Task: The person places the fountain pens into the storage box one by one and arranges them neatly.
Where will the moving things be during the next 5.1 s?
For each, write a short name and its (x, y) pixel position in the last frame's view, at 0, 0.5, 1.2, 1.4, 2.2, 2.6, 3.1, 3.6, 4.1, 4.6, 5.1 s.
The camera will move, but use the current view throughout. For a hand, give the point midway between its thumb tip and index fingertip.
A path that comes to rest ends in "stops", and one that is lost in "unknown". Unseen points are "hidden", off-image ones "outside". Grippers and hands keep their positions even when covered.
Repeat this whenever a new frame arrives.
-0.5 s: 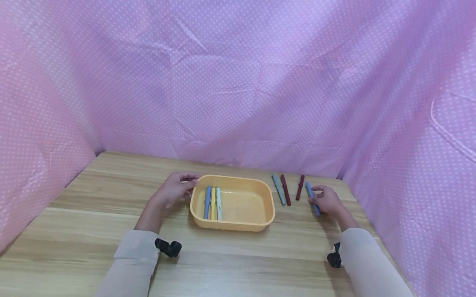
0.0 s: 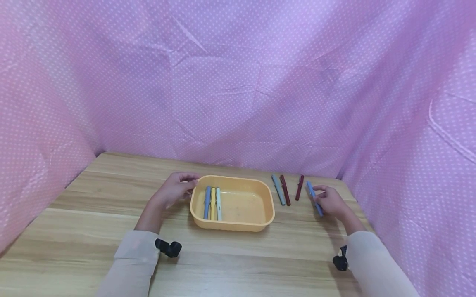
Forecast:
blue fountain pen: (315, 199) (312, 196) (300, 195) (296, 195) (283, 195) (274, 195) (260, 194) (248, 192) (237, 197) (232, 201) (227, 203)
right hand: (314, 195) (312, 192) (298, 189) (293, 188) (276, 186) (265, 187) (253, 189) (242, 187) (230, 192) (227, 198) (223, 203)

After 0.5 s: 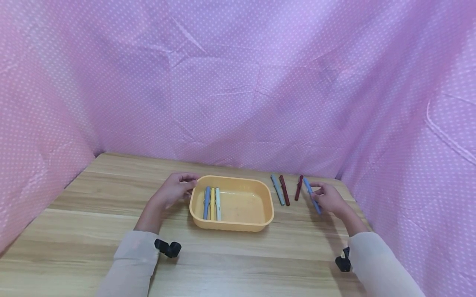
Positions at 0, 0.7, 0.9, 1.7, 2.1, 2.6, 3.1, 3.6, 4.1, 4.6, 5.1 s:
blue fountain pen: (312, 196) (300, 194) (296, 194) (280, 192) (271, 192) (259, 193) (248, 192) (237, 197) (232, 201) (227, 203) (225, 204)
right hand: (311, 192) (297, 189) (293, 188) (275, 186) (265, 187) (253, 189) (242, 187) (230, 192) (227, 199) (223, 203) (221, 205)

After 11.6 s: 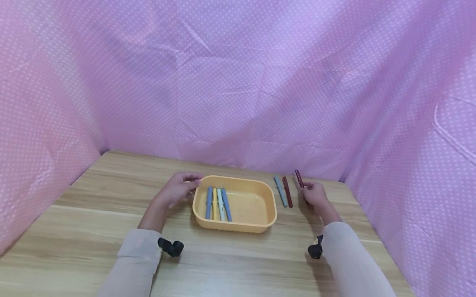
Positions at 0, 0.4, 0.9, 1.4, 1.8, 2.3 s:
dark red fountain pen: (302, 186) (306, 188) (303, 187) (293, 184) (286, 182) (275, 183)
right hand: (302, 189) (303, 189) (299, 188) (291, 187) (285, 188) (275, 189)

